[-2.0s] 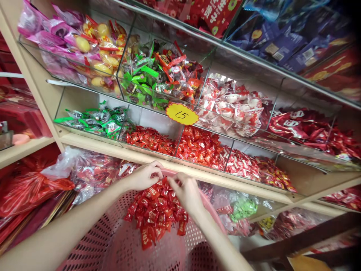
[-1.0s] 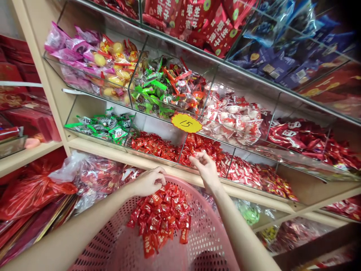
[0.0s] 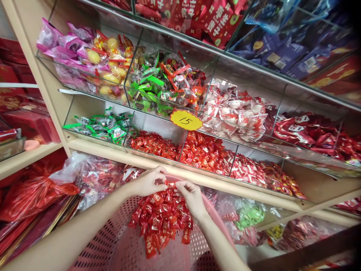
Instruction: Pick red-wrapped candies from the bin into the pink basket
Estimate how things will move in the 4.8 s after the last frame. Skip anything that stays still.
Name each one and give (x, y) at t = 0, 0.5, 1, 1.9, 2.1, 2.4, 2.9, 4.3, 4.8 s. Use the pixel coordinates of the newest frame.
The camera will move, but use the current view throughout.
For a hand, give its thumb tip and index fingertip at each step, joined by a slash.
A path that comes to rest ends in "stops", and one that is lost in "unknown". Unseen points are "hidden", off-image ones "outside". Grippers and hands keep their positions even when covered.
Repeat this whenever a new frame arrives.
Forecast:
pink plastic basket: (158, 233) (157, 238) (155, 237) (158, 227) (158, 225) (158, 226) (156, 234) (156, 235) (158, 232)
red-wrapped candy: (172, 184) (174, 186) (169, 191) hidden hidden hidden hidden hidden hidden
red-wrapped candy: hidden hidden hidden (197, 156) (196, 154) (198, 158) (171, 185) hidden hidden
left hand: (166, 187)/(164, 189) (163, 184)/(167, 186) (161, 184)/(168, 185) (155, 183)/(167, 183) (155, 183)/(167, 184) (158, 182)/(167, 183) (167, 183)/(165, 187) (168, 176)/(169, 179) (167, 177)/(169, 180)
right hand: (177, 183)/(175, 186) (179, 183)/(177, 187) (173, 196)/(171, 202) (198, 159)/(195, 155) (196, 157)/(195, 155) (195, 159)/(197, 158) (171, 191)/(169, 185) (174, 196)/(171, 191) (184, 177)/(182, 172)

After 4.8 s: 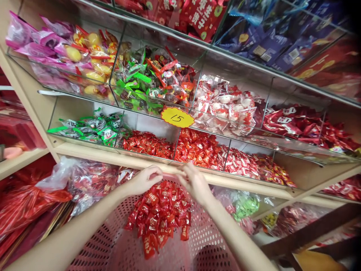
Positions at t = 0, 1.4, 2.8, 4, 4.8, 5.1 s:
pink plastic basket: (155, 233) (151, 240) (151, 253) (152, 239) (155, 232) (155, 231)
right hand: (179, 175)/(177, 171) (164, 187)/(166, 185) (180, 218)/(185, 220) (176, 212)/(174, 214) (196, 157)/(201, 156) (195, 156)/(201, 158)

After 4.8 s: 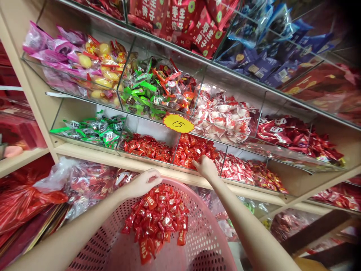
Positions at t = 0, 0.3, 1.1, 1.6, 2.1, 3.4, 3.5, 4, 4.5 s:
red-wrapped candy: (197, 161) (196, 160) (176, 182) (168, 196) (165, 194) hidden hidden hidden hidden
left hand: (162, 179)/(161, 184) (162, 180)/(161, 184) (163, 181)/(161, 186) (165, 192)/(162, 192) (160, 190)/(157, 193) (162, 186)/(162, 188) stops
right hand: (195, 161)/(199, 161) (194, 161)/(199, 162) (177, 185)/(177, 187) (167, 200)/(167, 192) (166, 199)/(165, 193) (192, 200)/(187, 199) (191, 200)/(186, 199) (188, 203)/(183, 202) (186, 207)/(177, 200)

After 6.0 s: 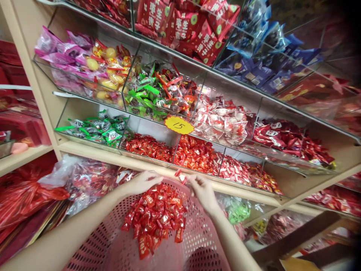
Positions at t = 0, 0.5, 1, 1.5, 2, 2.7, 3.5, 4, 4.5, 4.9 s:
pink plastic basket: (150, 233) (149, 235) (150, 236) (149, 237) (148, 239) (149, 241) (149, 239) (150, 239) (149, 241) (150, 237)
red-wrapped candy: (181, 176) (164, 193) (164, 193) (167, 192) hidden hidden hidden hidden hidden hidden
left hand: (162, 179)/(160, 186) (161, 186)/(158, 190) stops
right hand: (190, 175)/(188, 181) (167, 193)/(166, 201) (168, 194)/(168, 199) (169, 195)/(168, 200) (168, 214)/(171, 216) (174, 216)/(175, 218) (172, 201)/(179, 208) (198, 162)/(205, 159) (200, 164)/(204, 160) (197, 161)/(200, 159)

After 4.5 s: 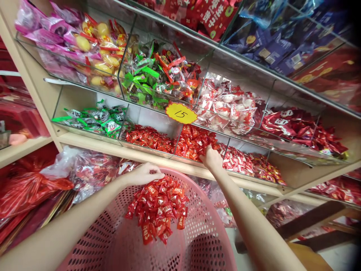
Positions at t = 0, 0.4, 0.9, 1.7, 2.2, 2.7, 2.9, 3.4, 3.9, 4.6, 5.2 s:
pink plastic basket: (152, 229) (152, 225) (152, 227) (151, 224) (152, 218) (154, 211) (154, 210) (153, 218) (150, 227) (154, 218) (153, 220)
red-wrapped candy: (203, 153) (202, 151) (171, 175) (168, 185) (163, 191) hidden hidden hidden hidden hidden hidden
red-wrapped candy: hidden hidden hidden hidden hidden hidden hidden (196, 154) (181, 170) (170, 185) (171, 179)
left hand: (164, 176)/(161, 181) (164, 176)/(161, 181) (164, 176)/(162, 181) (164, 174)/(162, 180) (164, 174)/(162, 180) (164, 174)/(160, 181) (164, 174)/(159, 180) (164, 176)/(160, 182) (161, 177)/(156, 184) (163, 183)/(163, 184) (163, 177)/(162, 181)
right hand: (202, 155)/(206, 151) (200, 152)/(202, 150) (176, 179)/(174, 172) (170, 191)/(169, 176) (168, 197)/(159, 182) (182, 170)/(180, 162) (192, 152)/(197, 150) (194, 154)/(197, 153) (184, 172)/(181, 170) (172, 187)/(168, 189) (176, 180)/(174, 187)

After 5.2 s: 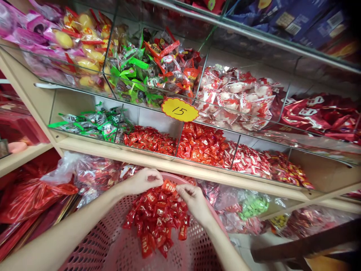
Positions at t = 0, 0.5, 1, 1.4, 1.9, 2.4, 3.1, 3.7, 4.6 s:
pink plastic basket: (152, 233) (150, 234) (149, 235) (149, 236) (148, 235) (147, 239) (146, 239) (148, 236) (147, 239)
red-wrapped candy: (170, 187) (171, 195) stops
red-wrapped candy: hidden hidden hidden hidden (196, 153) (201, 153) (173, 185) hidden hidden
right hand: (178, 186)/(177, 193) (193, 189)/(198, 199) (186, 189)/(187, 199) (185, 188)/(186, 191) (195, 154)/(197, 155) (198, 152)/(201, 153) (175, 186)/(173, 183) (212, 152)/(213, 156) (209, 162)/(216, 161)

